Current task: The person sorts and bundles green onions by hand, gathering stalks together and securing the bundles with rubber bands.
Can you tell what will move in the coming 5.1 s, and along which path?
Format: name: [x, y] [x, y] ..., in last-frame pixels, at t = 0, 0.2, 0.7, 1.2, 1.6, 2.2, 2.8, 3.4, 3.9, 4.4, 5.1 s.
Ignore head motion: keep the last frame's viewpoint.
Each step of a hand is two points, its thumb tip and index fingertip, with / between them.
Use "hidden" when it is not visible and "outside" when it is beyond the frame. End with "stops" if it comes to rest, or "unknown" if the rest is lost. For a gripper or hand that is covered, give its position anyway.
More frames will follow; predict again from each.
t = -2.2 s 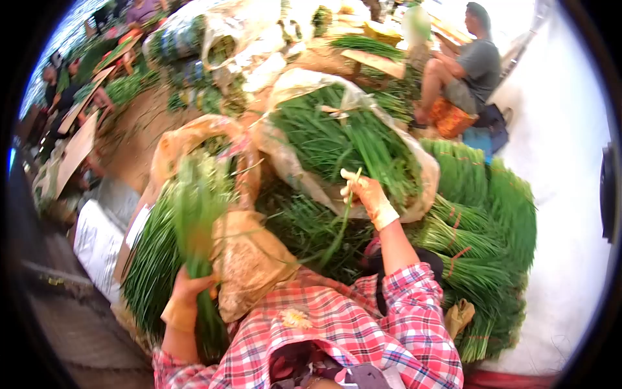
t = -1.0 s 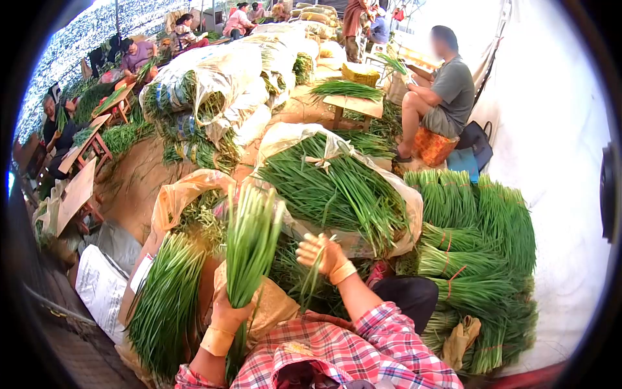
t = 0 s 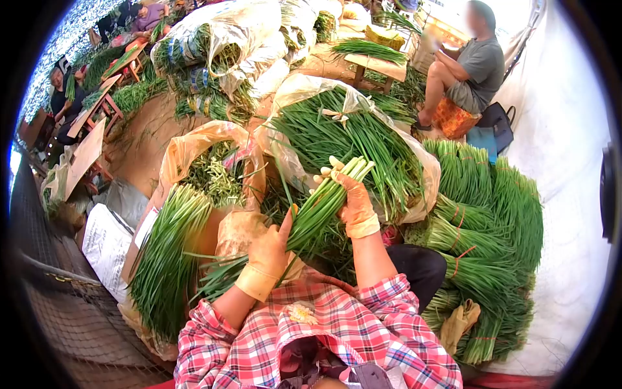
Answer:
small bunch of green onions: [303, 226] [311, 208] [291, 236] [270, 240] [239, 248] [246, 265] [248, 261] [248, 262] [249, 260] [264, 268] [281, 168]
left hand: [289, 247]/[289, 206] [292, 243]/[287, 192] [271, 265]/[307, 202] [280, 258]/[285, 233] [248, 271]/[247, 231] [253, 281]/[258, 257] [256, 276]/[259, 254] [256, 272]/[260, 255] [248, 272]/[260, 257] [258, 258]/[277, 266] [201, 300]/[196, 284]
right hand: [337, 171]/[333, 158] [359, 147]/[356, 135] [322, 160]/[313, 138] [330, 163]/[330, 160] [261, 215]/[264, 222] [358, 174]/[356, 172] [297, 235]/[292, 242] [269, 245]/[270, 238] [309, 213]/[303, 219] [296, 203]/[274, 193] [289, 57]/[295, 51]

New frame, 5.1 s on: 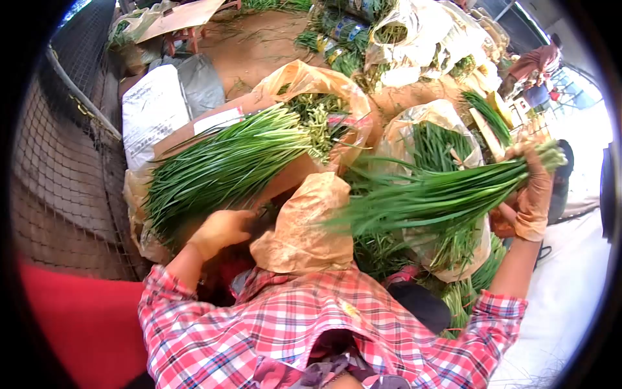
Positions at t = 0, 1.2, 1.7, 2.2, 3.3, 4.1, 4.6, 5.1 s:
small bunch of green onions: [452, 194] [242, 141] hidden hidden hidden hidden hidden hidden
large bundle of green onions: [225, 165] [225, 165] [231, 152] [231, 146] stops
red rubber band: hidden hidden hidden hidden hidden [279, 155] [272, 143] [274, 150]
left hand: [249, 236]/[252, 216] [260, 155]/[255, 118] [264, 155]/[251, 120] [260, 152]/[252, 118] [255, 167]/[249, 126] [265, 173]/[251, 128] [279, 155]/[278, 145] [272, 151]/[271, 145]
right hand: [530, 144]/[525, 135] [304, 101]/[313, 100] [275, 133]/[290, 129] [331, 145]/[331, 143] [254, 196]/[255, 198] [280, 155]/[284, 160] [274, 139]/[276, 143] [269, 157]/[271, 151]

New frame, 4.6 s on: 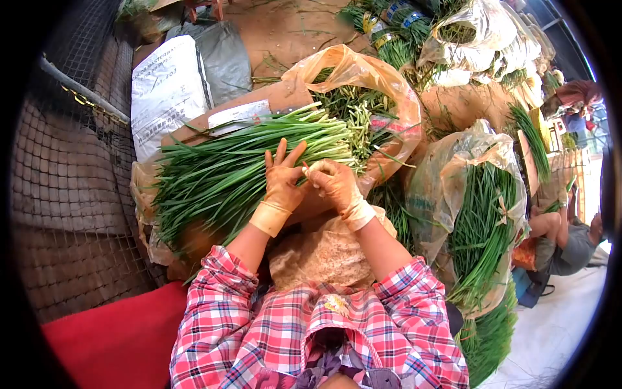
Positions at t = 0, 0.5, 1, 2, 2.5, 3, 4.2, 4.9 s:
large bundle of green onions: [251, 167] [251, 167] [258, 158] [256, 177] [250, 183] [253, 192] [273, 177] [259, 182]
red rubber band: [304, 169] [305, 176] [304, 177] [303, 180] [302, 186] [298, 190] hidden [311, 184]
left hand: [311, 181]/[311, 169] [303, 178]/[303, 171] [290, 134]/[283, 122] [299, 166]/[298, 156] [294, 171]/[293, 162] [262, 158]/[255, 160] [306, 142]/[297, 144] [302, 148]/[302, 143]
right hand: [308, 170]/[311, 175] [299, 184]/[302, 174] [303, 179]/[307, 177] [305, 193]/[304, 186] [308, 201]/[308, 195] [305, 202]/[304, 193] [316, 185]/[316, 182] [309, 160]/[311, 169]

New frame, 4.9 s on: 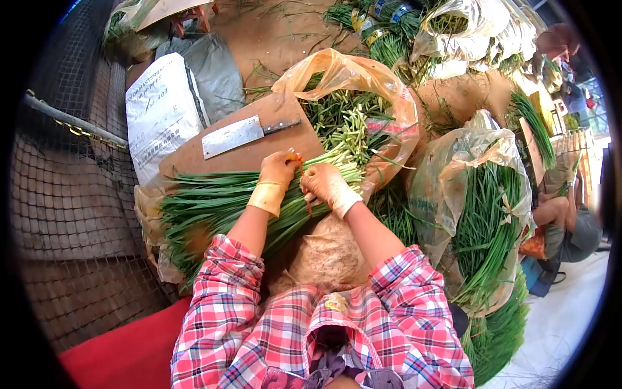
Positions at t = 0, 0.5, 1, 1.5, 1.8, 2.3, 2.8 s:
large bundle of green onions: [255, 202] [251, 203] [257, 203] [265, 199] [261, 201] [272, 206] [265, 205]
red rubber band: [307, 199] [308, 201] [307, 200] [297, 192] [299, 187] [299, 190] [294, 188]
left hand: [296, 162]/[295, 157] [294, 165]/[294, 159] [294, 169]/[297, 165] [284, 172]/[286, 168] [318, 223]/[320, 224] [295, 229]/[290, 203] [289, 241]/[269, 196]
right hand: [301, 177]/[304, 185] [301, 180]/[303, 186] [300, 175]/[306, 176] [314, 212]/[301, 159] [315, 204]/[302, 157] [305, 220]/[304, 212] [312, 204]/[301, 197]

